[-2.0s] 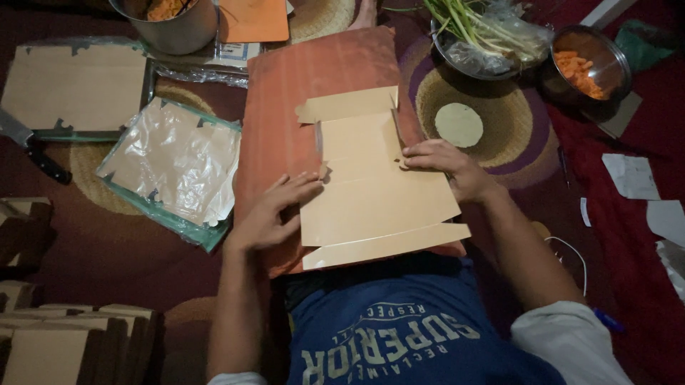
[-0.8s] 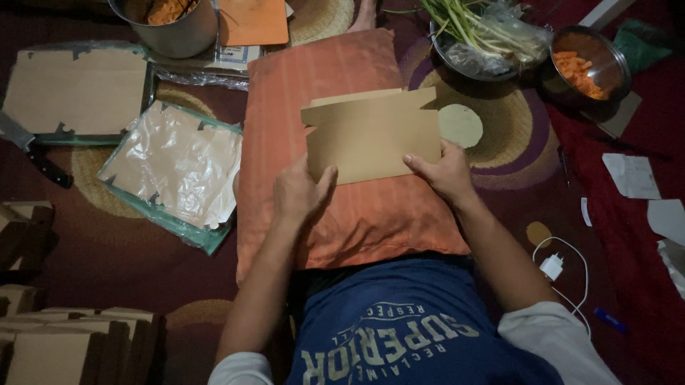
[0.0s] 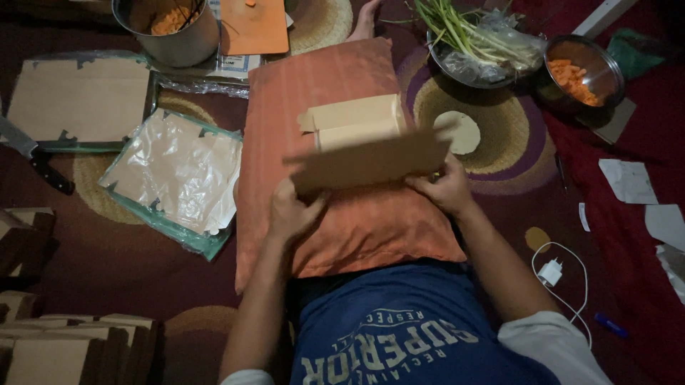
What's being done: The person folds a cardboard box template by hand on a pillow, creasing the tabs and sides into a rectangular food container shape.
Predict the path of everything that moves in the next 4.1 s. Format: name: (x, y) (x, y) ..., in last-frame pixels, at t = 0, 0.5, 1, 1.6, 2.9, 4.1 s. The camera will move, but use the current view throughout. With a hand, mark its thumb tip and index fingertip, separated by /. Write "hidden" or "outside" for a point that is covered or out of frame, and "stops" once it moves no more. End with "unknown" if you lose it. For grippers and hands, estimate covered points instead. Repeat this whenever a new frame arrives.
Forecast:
brown cardboard box template: (366, 153) (362, 173) (366, 174) (364, 168) (376, 197) (351, 142)
left hand: (323, 196)/(314, 184) (322, 220)/(323, 198) (321, 197)/(326, 189) (322, 190)/(327, 183) (330, 209)/(341, 197) (342, 180)/(314, 166)
right hand: (411, 176)/(422, 157) (432, 192)/(405, 155) (424, 181)/(416, 171) (427, 176)/(406, 167) (424, 187)/(400, 180) (360, 175)/(372, 124)

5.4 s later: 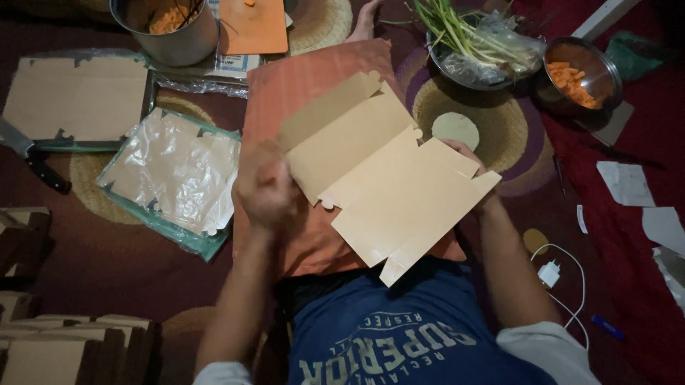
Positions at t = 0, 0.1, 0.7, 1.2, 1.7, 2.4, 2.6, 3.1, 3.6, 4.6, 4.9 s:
brown cardboard box template: (377, 174) (375, 177) (387, 183) (373, 169) (370, 167) (361, 153) (359, 151) (356, 151) (354, 150) (353, 136) (354, 136)
left hand: (279, 166)/(274, 153) (280, 134)/(258, 114) (318, 164)/(316, 156) (293, 141)/(283, 111) (397, 258)/(404, 213) (348, 250)/(356, 225) (350, 247)/(355, 231) (343, 247)/(353, 231) (337, 235)/(349, 221) (293, 194)/(280, 186) (303, 201)/(274, 190)
right hand: (442, 172)/(439, 144) (443, 178)/(443, 145) (470, 173)/(454, 166) (475, 179)/(463, 164) (468, 183)/(465, 161) (453, 184)/(463, 168) (452, 182)/(461, 167) (438, 195)/(436, 177) (441, 192)/(430, 184) (395, 214)/(401, 196) (395, 215)/(400, 199)

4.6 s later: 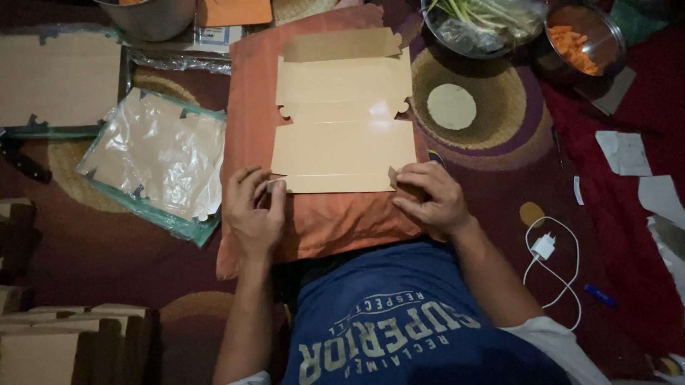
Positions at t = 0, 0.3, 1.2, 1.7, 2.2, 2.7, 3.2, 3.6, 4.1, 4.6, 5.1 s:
left hand: (282, 180)/(269, 172) (294, 187)/(263, 176) (315, 192)/(307, 176) (295, 177)/(275, 166) (310, 168)/(275, 148) (313, 167)/(276, 141) (332, 180)/(308, 152) (340, 188)/(318, 154) (278, 152)/(283, 140) (295, 162)/(298, 144) (280, 159)/(282, 138)
right hand: (390, 197)/(397, 179) (390, 198)/(395, 181) (389, 195)/(391, 192) (390, 197)/(391, 187) (417, 172)/(422, 154) (412, 177)/(419, 152) (414, 180)/(410, 159) (413, 187)/(392, 159) (415, 181)/(403, 155) stops

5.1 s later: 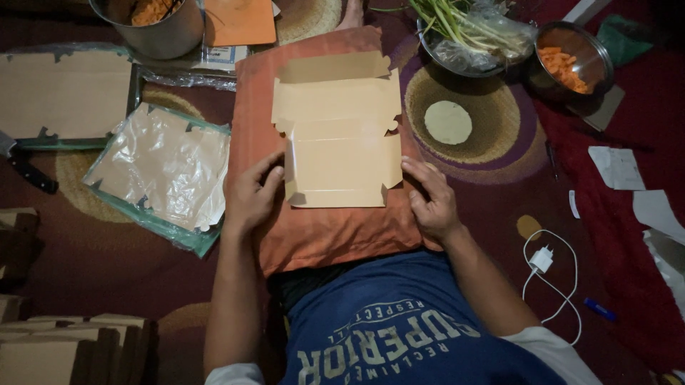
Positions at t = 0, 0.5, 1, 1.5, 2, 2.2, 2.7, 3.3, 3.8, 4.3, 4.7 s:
brown cardboard box template: (339, 129) (335, 131) (338, 131) (337, 128) (335, 117) (336, 119) (340, 147) (336, 146) (335, 151) stops
left hand: (281, 169)/(283, 150) (267, 163)/(275, 146) (280, 168)/(285, 146) (301, 172)/(303, 169) (307, 170)/(300, 151) (315, 184)/(303, 157) (294, 191)/(306, 173) (315, 203)/(305, 176) stops
right hand: (410, 189)/(402, 163) (409, 190)/(400, 166) (410, 190)/(399, 167) (409, 192)/(398, 169) (412, 191)/(398, 172) (414, 191)/(407, 162) (429, 178)/(419, 156) (394, 187)/(391, 147) (389, 185)/(373, 158) (386, 199)/(378, 179) (384, 193)/(378, 178)

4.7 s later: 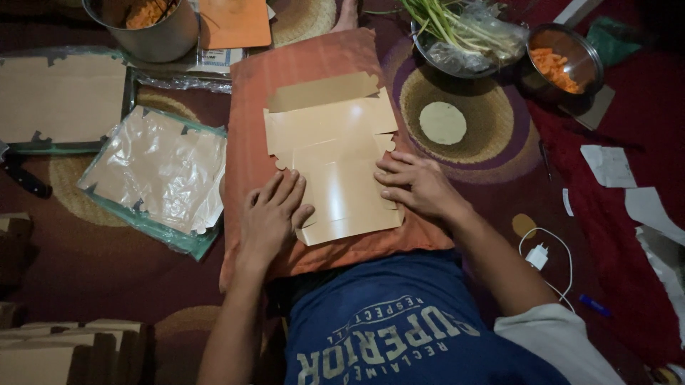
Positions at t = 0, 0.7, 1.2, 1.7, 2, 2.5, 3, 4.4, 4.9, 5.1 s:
left hand: (312, 207)/(302, 180) (312, 208)/(303, 182) (308, 205)/(301, 179) (308, 204)/(301, 178) (307, 204)/(301, 177) (306, 203)/(301, 177) (306, 203)/(301, 177) (299, 202)/(299, 177) (297, 208)/(325, 184) (293, 217)/(298, 201)
right hand: (382, 195)/(375, 179) (388, 200)/(378, 179) (389, 194)/(381, 176) (394, 187)/(381, 171) (395, 186)/(382, 172) (395, 186)/(382, 171) (395, 186)/(382, 169) (400, 184)/(387, 165) (405, 188)/(369, 175) (407, 188)/(389, 172)

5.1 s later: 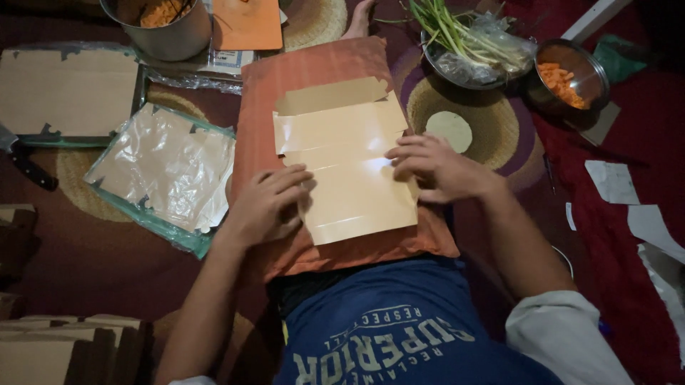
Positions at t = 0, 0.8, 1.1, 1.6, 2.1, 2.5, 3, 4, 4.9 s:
brown cardboard box template: (346, 158) (353, 159) (353, 162) (348, 143) stops
left hand: (298, 217)/(305, 201) (315, 195)/(317, 188) (311, 214)/(325, 198) (314, 178)/(304, 172) (312, 177)/(303, 171) (313, 178)/(303, 173) (313, 176)/(302, 174) stops
right hand: (413, 193)/(396, 177) (438, 196)/(399, 174) (429, 195)/(392, 173) (389, 157)/(405, 137) (389, 163)/(406, 143) (389, 163)/(407, 145) stops

